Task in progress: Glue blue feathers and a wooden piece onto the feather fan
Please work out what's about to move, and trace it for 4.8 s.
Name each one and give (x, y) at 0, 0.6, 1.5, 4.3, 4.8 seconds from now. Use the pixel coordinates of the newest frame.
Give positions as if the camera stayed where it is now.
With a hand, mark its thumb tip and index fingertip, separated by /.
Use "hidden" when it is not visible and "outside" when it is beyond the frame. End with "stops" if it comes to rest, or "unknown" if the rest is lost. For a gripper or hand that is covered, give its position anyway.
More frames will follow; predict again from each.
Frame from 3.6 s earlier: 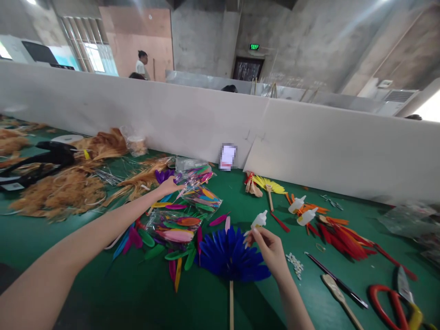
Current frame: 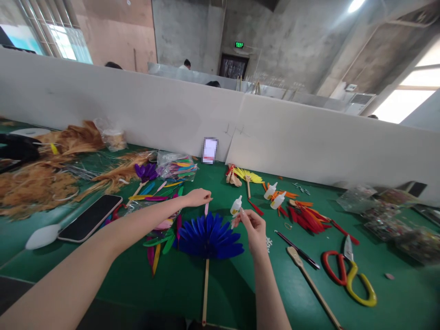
clear bag of pink, orange and mixed feathers: (157, 223) (157, 223) (157, 223) (211, 210) (212, 210)
light pink feather: (206, 208) (180, 187) (160, 194) stops
left hand: (211, 202)/(211, 198) (180, 181)/(178, 177) (148, 216)/(142, 210) unknown
right hand: (241, 210)/(237, 219) (243, 211)/(240, 220) (239, 212)/(237, 219) (226, 209)/(225, 205) (226, 209)/(224, 205)

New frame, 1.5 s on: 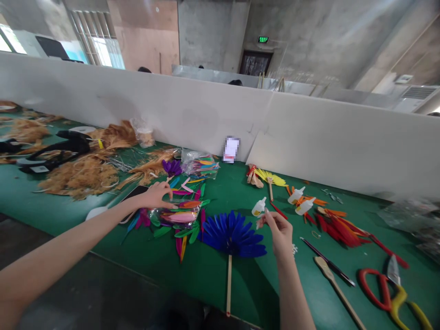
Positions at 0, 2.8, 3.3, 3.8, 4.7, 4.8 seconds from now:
clear bag of pink, orange and mixed feathers: (177, 214) (234, 207) (234, 207) (237, 209) (233, 230) (238, 236)
right hand: (266, 212)/(262, 219) (252, 208)/(249, 204) (251, 208)/(248, 204) (253, 210)/(249, 205) (256, 236)/(251, 231) (261, 240)/(255, 235)

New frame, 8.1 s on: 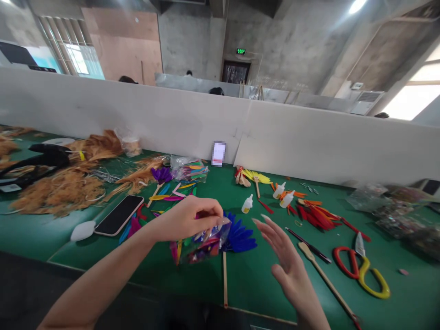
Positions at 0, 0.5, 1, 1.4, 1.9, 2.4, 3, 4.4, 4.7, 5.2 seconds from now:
clear bag of pink, orange and mixed feathers: (208, 242) (215, 240) (216, 236) (218, 203) (226, 183) (231, 187) (231, 191) (224, 198) (226, 199) (223, 203)
left hand: (220, 218)/(217, 225) (201, 211)/(203, 211) (202, 198)/(209, 188) (217, 183)/(218, 184) (227, 198)/(223, 193) (229, 196)/(226, 194) (223, 202)/(223, 196) (216, 196)/(220, 191) (214, 192)/(213, 175) (218, 187)/(216, 192)
right hand: (270, 269)/(264, 225) (232, 205)/(220, 215) (250, 193)/(237, 201) (243, 204)/(229, 191) (220, 202)/(221, 201) (224, 204)/(223, 209) (225, 204)/(225, 210) (222, 209)/(225, 202) (231, 202)/(228, 202) (226, 205)/(228, 209)

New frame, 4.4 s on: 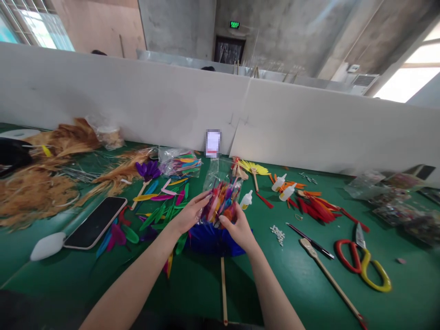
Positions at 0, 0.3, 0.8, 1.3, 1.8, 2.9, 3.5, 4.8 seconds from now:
clear bag of pink, orange and mixed feathers: (220, 199) (222, 200) (220, 206) (219, 208) (218, 205) (215, 212) stops
left hand: (211, 198)/(215, 190) (208, 195)/(205, 174) (212, 189)/(210, 194) (217, 187)/(221, 187) (209, 174)/(218, 173) (219, 188)/(210, 195) (217, 183)/(213, 186) (220, 182)/(219, 186)
right hand: (218, 212)/(221, 204) (228, 204)/(225, 203) (223, 208)/(225, 212) (223, 210)/(225, 202) (228, 207)/(227, 201) (224, 210)/(222, 203) (227, 208)/(222, 203) (228, 208)/(223, 203)

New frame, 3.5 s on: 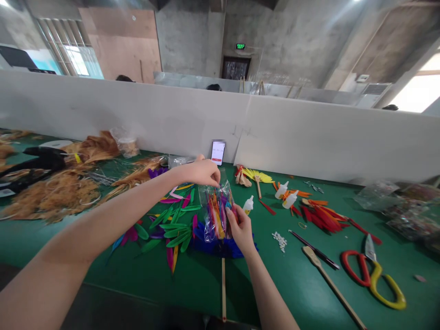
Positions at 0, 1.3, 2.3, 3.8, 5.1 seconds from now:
clear bag of pink, orange and mixed feathers: (217, 211) (218, 210) (220, 213) (222, 197) (222, 196)
left hand: (218, 185)/(215, 188) (221, 185)/(221, 189) (228, 188)/(221, 195) (222, 184)/(221, 178) (230, 174)/(224, 177)

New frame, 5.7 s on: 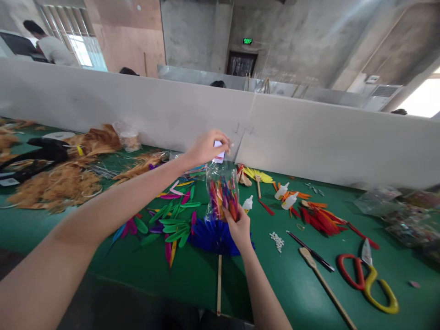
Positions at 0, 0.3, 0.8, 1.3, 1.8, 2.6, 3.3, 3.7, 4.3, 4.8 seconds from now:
clear bag of pink, orange and mixed feathers: (223, 192) (227, 191) (207, 161) (195, 172) (201, 188) stops
blue feather fan with wooden handle: (221, 240) (221, 240) (221, 240) (221, 240) (221, 240) (221, 240) (221, 240) (221, 240) (222, 238) (239, 248)
dark magenta feather: (194, 221) (194, 221) (194, 221) (194, 221) (194, 221) (194, 221) (194, 221) (194, 221) (194, 221) (205, 236)
left hand: (231, 147)/(227, 154) (212, 165)/(213, 164) (199, 155)/(199, 160) (190, 171)/(188, 170) (162, 194)/(162, 189) (128, 223)/(128, 215) (142, 245)/(140, 230) (155, 228)/(156, 227) (132, 226)/(136, 216) (197, 242)/(208, 229)
right hand: (224, 208)/(225, 204) (227, 207)/(227, 203) (229, 205)/(234, 194) (229, 205)/(232, 198) (226, 208)/(228, 200) (224, 210)/(225, 204) (188, 302)/(180, 285) (203, 317)/(198, 294) (224, 285)/(227, 288) (246, 303)/(247, 314)

